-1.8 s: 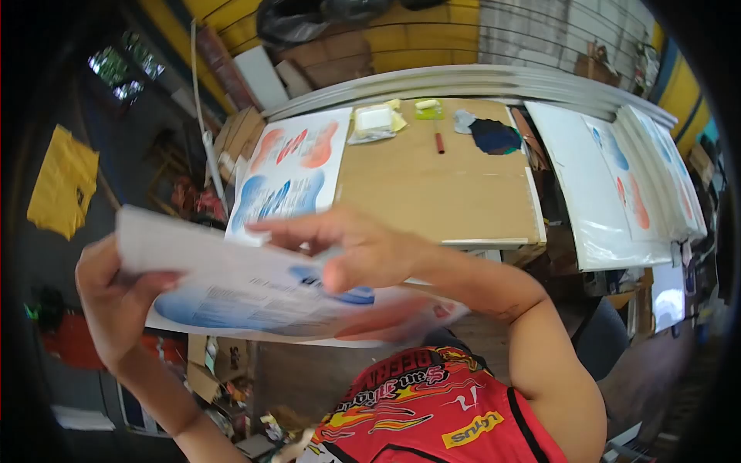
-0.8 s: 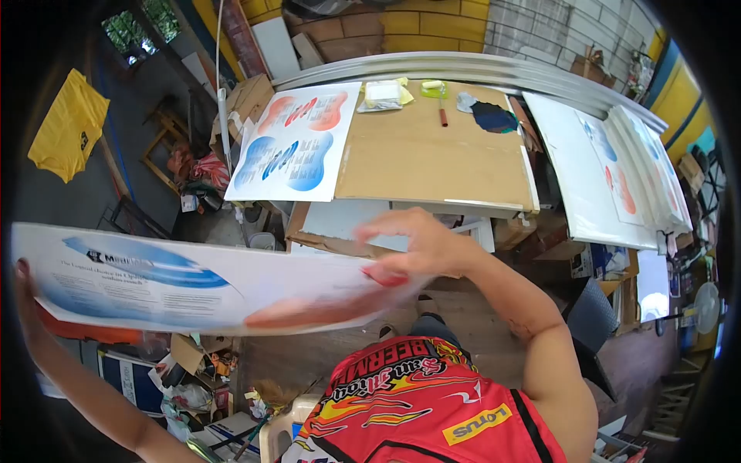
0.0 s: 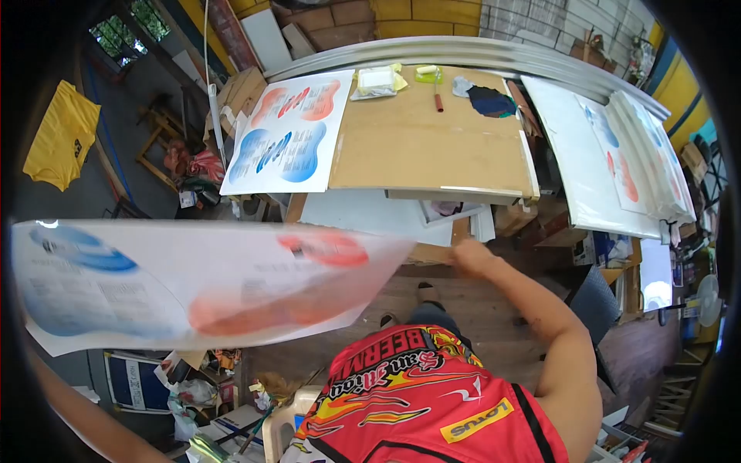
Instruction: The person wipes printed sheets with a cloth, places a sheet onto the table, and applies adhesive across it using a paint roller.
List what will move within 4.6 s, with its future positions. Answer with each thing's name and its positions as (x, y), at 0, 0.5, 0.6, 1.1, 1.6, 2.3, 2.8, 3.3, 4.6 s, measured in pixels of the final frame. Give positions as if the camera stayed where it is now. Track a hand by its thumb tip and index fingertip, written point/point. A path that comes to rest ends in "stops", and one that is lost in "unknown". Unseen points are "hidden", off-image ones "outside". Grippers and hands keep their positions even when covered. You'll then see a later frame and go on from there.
large white sheet with blue and red print on one side: (185, 284) (304, 190) (291, 173) (339, 150) (343, 219) (415, 208) (433, 227) (440, 219) (430, 212)
right hand: (451, 265)/(455, 261) (314, 297)/(291, 229) (326, 258)/(310, 206) (378, 179)/(356, 176) (486, 232)/(534, 216) (520, 190)/(520, 186) (518, 177)/(518, 178) (518, 173)/(530, 170) (429, 97)/(436, 97)

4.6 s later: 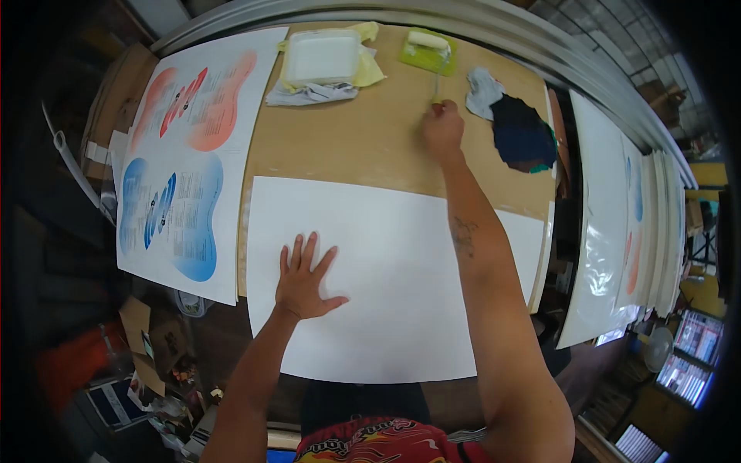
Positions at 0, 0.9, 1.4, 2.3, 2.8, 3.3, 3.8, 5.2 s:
small paint roller with red handle: (438, 87) (338, 71) (348, 62) (333, 74) (431, 113) (573, 246) (567, 232) (543, 262)
left hand: (344, 298)/(333, 249) (341, 298)/(331, 249) (339, 300)/(327, 252) (335, 294)/(319, 250) (338, 288)/(297, 274) (336, 278)/(290, 261) (325, 278)/(286, 261) unknown
right hand: (421, 112)/(435, 110) (363, 93)/(364, 87) (374, 87)/(376, 82) (353, 99)/(355, 97) (445, 142)/(431, 150) (593, 268)/(591, 252) (592, 242)/(586, 229) (555, 300)/(551, 276)

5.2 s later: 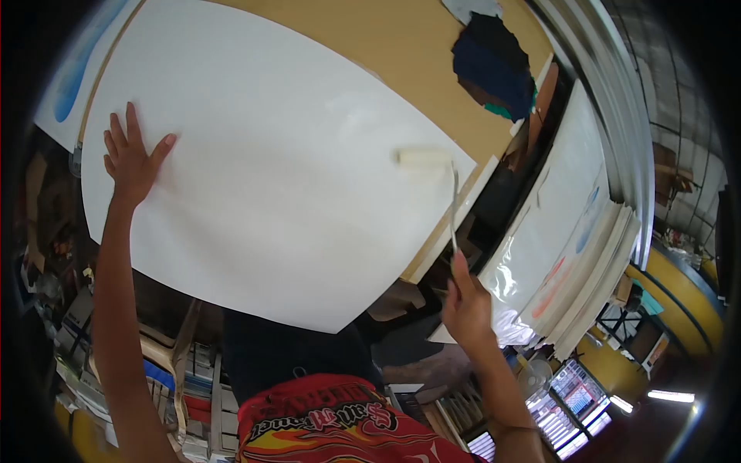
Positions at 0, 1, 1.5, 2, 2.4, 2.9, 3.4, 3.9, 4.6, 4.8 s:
small paint roller with red handle: (453, 220) (458, 165) (360, 143) (290, 46) (153, 25) (145, 28) hidden hidden hidden outside
right hand: (450, 281)/(457, 244) (501, 222)/(486, 190) (419, 220)/(392, 177) (348, 98)/(313, 66) (198, 27)/(179, 23) (159, 58)/(150, 38) unknown

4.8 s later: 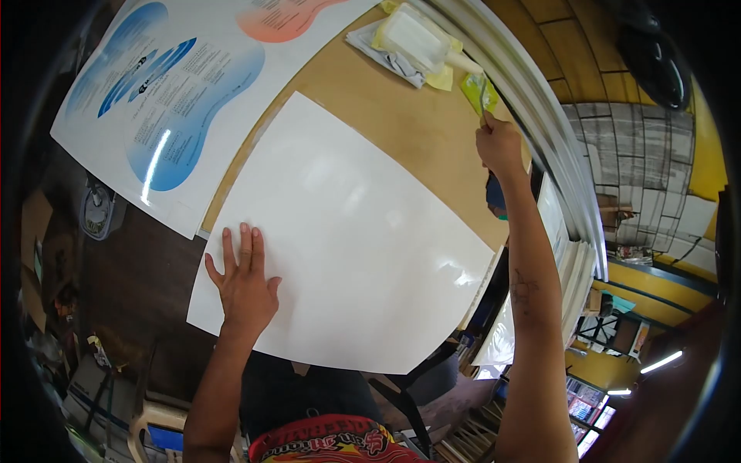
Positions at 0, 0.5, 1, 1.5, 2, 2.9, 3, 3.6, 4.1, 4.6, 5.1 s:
small paint roller with red handle: (482, 101) (429, 107) (432, 268) (421, 253) (309, 259) (309, 232) (321, 273) (371, 232) (394, 244) (415, 254) (436, 264)
right hand: (482, 127)/(478, 114) (427, 139)/(417, 127) (461, 296)/(453, 278) (464, 286)/(449, 267) (330, 323)/(325, 287) (317, 293)/(318, 258) (328, 329)/(332, 295) (366, 283)/(375, 255) (392, 288)/(400, 262) (431, 298)/(428, 274) (475, 283)/(459, 270)

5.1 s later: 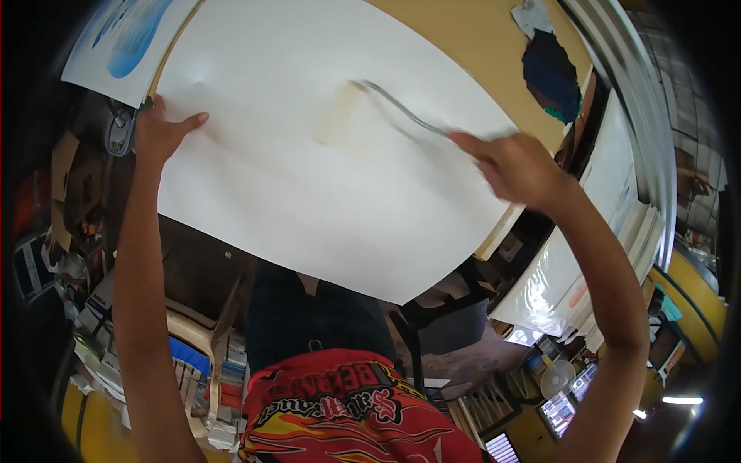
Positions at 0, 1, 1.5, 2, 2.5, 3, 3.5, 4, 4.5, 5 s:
small paint roller with red handle: (415, 118) (494, 218) (468, 219) (425, 263) (490, 269) (489, 244) (501, 255) (492, 264) (519, 264) (515, 220)
left hand: (199, 118)/(155, 100) (201, 115)/(164, 99) (203, 116)/(158, 98) (201, 115)/(155, 97) (299, 164)/(239, 131) (341, 174)/(275, 139) (337, 184)/(276, 139) (343, 186)/(276, 142) (335, 182)/(276, 140) (312, 178)/(282, 139)
right hand: (486, 161)/(457, 134) (472, 260)/(483, 240) (445, 257)/(457, 236) (402, 302)/(422, 277) (488, 320)/(496, 299) (465, 284)/(482, 265) (482, 294)/(496, 273) (470, 304)/(488, 282) (539, 304)/(535, 286) (552, 258)/(539, 239)

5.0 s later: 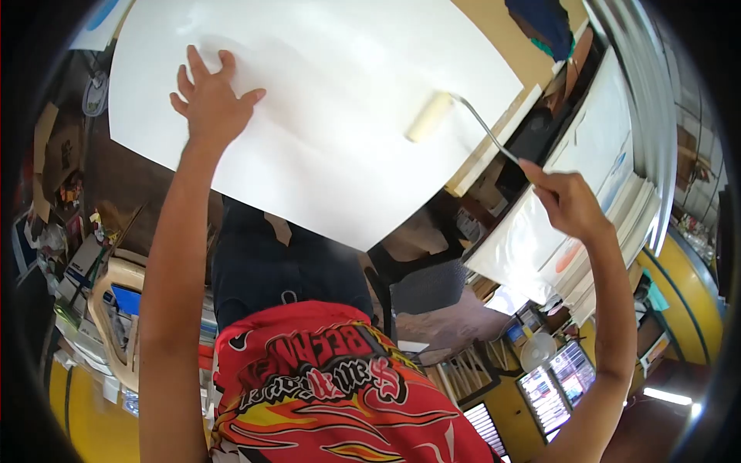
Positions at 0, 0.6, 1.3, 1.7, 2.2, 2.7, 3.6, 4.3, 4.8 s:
large white sheet with blue and red print on one side: (307, 93) (307, 93) (256, 61) (248, 54) (256, 35) stops
small paint roller with red handle: (492, 139) (412, 76) outside outside (116, 66) (97, 59) (113, 21) hidden outside
left hand: (256, 91)/(227, 52) (151, 82)/(110, 79) (114, 64)/(119, 63) (113, 64)/(118, 64) (116, 68)/(120, 73) (123, 81)/(131, 84) (124, 78)/(129, 83) (124, 77)/(124, 87) (126, 65)/(135, 68)
right hand: (540, 188)/(523, 163) (479, 136)/(454, 103) outside (186, 3)/outside (102, 112)/(123, 76) (64, 115)/(86, 81) (75, 70)/(100, 44) unknown

